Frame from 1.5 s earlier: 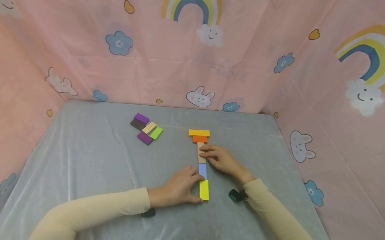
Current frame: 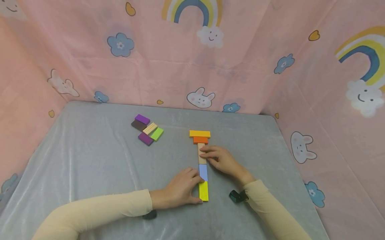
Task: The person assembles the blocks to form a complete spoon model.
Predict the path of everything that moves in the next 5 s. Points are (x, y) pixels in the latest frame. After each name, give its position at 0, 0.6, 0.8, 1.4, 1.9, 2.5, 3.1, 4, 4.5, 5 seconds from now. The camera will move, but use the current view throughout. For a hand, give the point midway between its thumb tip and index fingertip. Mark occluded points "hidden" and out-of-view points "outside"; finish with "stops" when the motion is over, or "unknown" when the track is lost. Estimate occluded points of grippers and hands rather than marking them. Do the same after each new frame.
left hand: (209, 192) (211, 192) (211, 192) (211, 192) (210, 192) (209, 190) (173, 135) (149, 118) stops

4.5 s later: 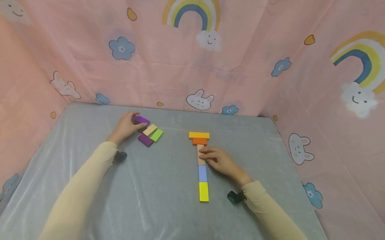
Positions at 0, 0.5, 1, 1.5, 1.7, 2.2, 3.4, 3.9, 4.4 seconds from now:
bright purple block: (143, 121) (143, 121) (143, 119) (156, 115) (163, 116) (175, 120) (188, 126) stops
left hand: (149, 119) (149, 119) (149, 120) (163, 115) (169, 116) (181, 120) (194, 126) stops

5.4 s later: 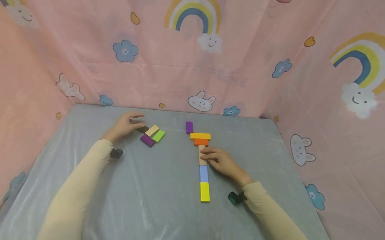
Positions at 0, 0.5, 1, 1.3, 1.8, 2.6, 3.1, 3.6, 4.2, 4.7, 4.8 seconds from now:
dark brown block: (141, 129) (141, 128) (140, 128) (138, 127) (158, 119) (186, 122) (195, 126) (198, 128) stops
left hand: (151, 121) (144, 125) (143, 127) (141, 125) (161, 120) (189, 122) (197, 125) (200, 127) stops

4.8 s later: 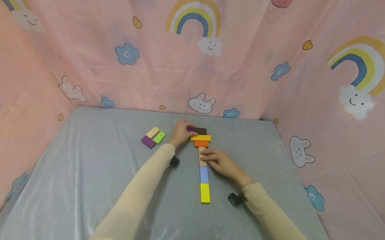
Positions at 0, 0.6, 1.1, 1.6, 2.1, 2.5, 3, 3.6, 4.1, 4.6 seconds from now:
left hand: (202, 130) (202, 131) (202, 131) (200, 128) (180, 118) (160, 123) (155, 132) stops

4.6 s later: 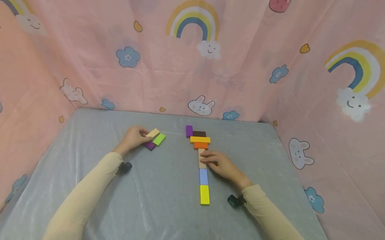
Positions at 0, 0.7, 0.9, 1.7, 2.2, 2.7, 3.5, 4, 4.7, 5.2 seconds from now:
striped light wooden block: (153, 134) (152, 133) (154, 130) (183, 120) (195, 124) (200, 127) stops
left hand: (157, 136) (156, 135) (159, 132) (187, 121) (199, 125) (202, 127) (201, 128) (202, 128) (194, 122) (178, 127)

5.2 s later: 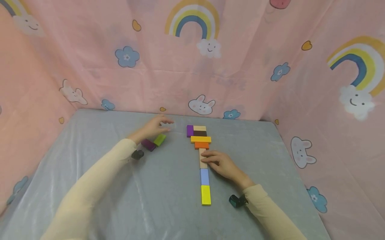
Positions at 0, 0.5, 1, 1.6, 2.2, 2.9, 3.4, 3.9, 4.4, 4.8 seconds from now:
lime green block: (160, 139) (160, 139) (160, 139) (160, 139) (163, 138) (164, 138) (176, 134) (194, 130) (204, 128) (209, 129)
left hand: (178, 126) (168, 138) (167, 139) (167, 139) (170, 138) (170, 137) (182, 134) (199, 130) (209, 129) (214, 130)

